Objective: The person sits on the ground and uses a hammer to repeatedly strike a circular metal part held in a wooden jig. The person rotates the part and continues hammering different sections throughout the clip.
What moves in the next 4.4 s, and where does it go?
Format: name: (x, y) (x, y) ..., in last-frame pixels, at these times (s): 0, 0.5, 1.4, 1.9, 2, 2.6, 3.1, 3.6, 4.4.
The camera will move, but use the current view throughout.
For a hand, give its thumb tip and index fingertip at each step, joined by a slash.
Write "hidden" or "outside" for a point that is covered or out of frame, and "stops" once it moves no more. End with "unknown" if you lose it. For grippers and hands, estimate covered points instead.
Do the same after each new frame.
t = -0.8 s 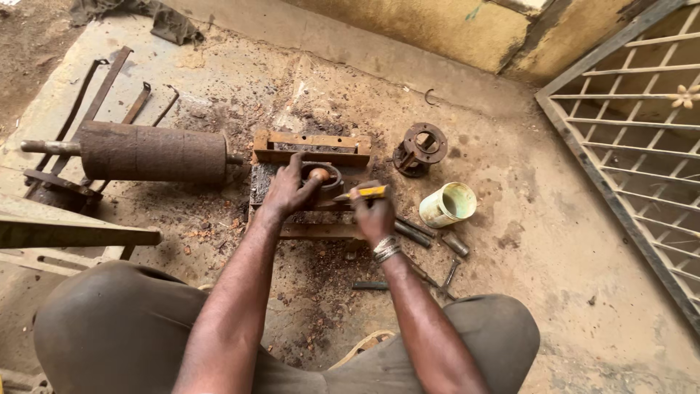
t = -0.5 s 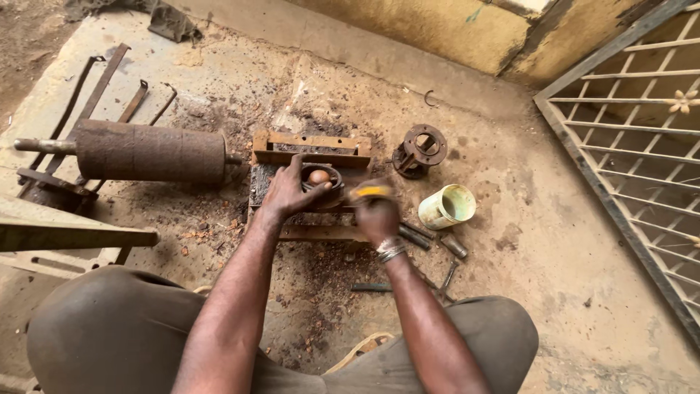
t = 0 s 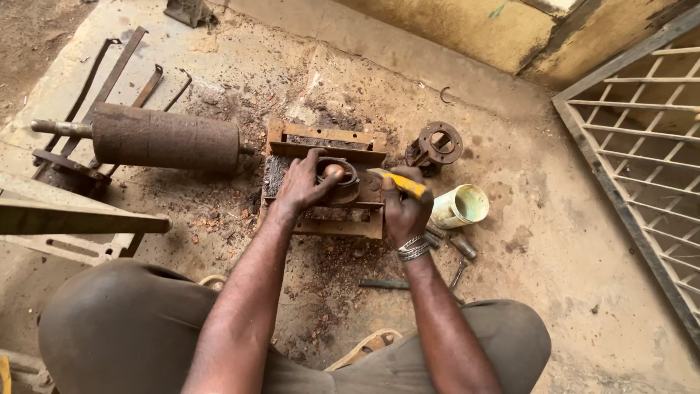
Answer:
yellow-handled scraper knife: (401, 183) (379, 180) (381, 190) (386, 193) (379, 190) (390, 186) (392, 191) (403, 186) (400, 191)
rusty circular metal housing: (336, 180) (336, 178) (339, 185) (340, 184) (339, 183) (342, 182) (345, 183) (346, 184) (351, 184)
left hand: (341, 175)/(318, 153) (346, 180)/(318, 149) (344, 178)/(327, 160) (346, 177)/(327, 160) (346, 178)/(328, 160) (348, 178)/(329, 161) (352, 177)/(333, 159) (345, 166)/(333, 154) (344, 163)/(337, 159)
right hand: (378, 176)/(381, 176) (365, 181)/(373, 181) (379, 184)/(398, 173) (388, 182)/(394, 180) (378, 184)/(384, 183) (384, 181)/(387, 181) (394, 182)/(393, 182) (402, 178)/(394, 178) (383, 186)/(386, 181)

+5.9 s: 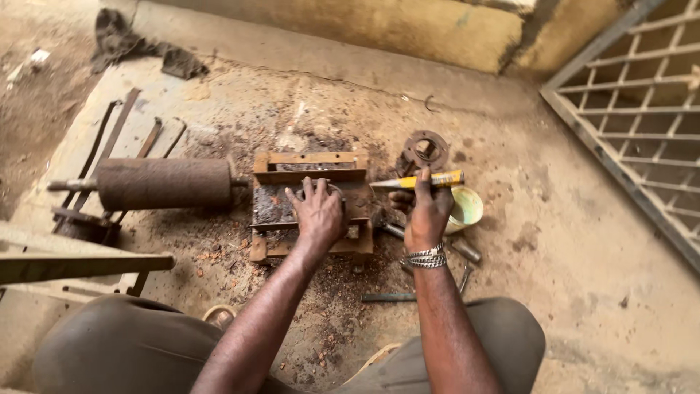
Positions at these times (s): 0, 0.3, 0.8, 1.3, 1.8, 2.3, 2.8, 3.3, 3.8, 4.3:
yellow-handled scraper knife: (418, 181) (420, 183) (386, 185) (370, 208) (379, 209) (376, 207) (369, 209) (368, 213) (384, 213) (349, 212)
rusty circular metal housing: (328, 202) (320, 200) (322, 208) (339, 210) (344, 209) (342, 206) (341, 205) (341, 204) (338, 208) (326, 201)
left hand: (341, 211)/(334, 194) (330, 214)/(318, 194) (314, 192)/(314, 197) (328, 190)/(335, 198) (334, 188)/(338, 196) (333, 185)/(335, 190) (333, 184)/(336, 193) (333, 185)/(333, 193) (329, 188)/(331, 197) (319, 186)/(317, 192)
right hand: (427, 171)/(417, 178) (430, 171)/(417, 178) (383, 181)/(383, 178) (361, 201)/(366, 196) (355, 210)/(359, 205) (358, 208)/(363, 204) (359, 208)/(365, 202) (364, 206)/(369, 200) (358, 212)/(361, 206) (336, 217)/(342, 208)

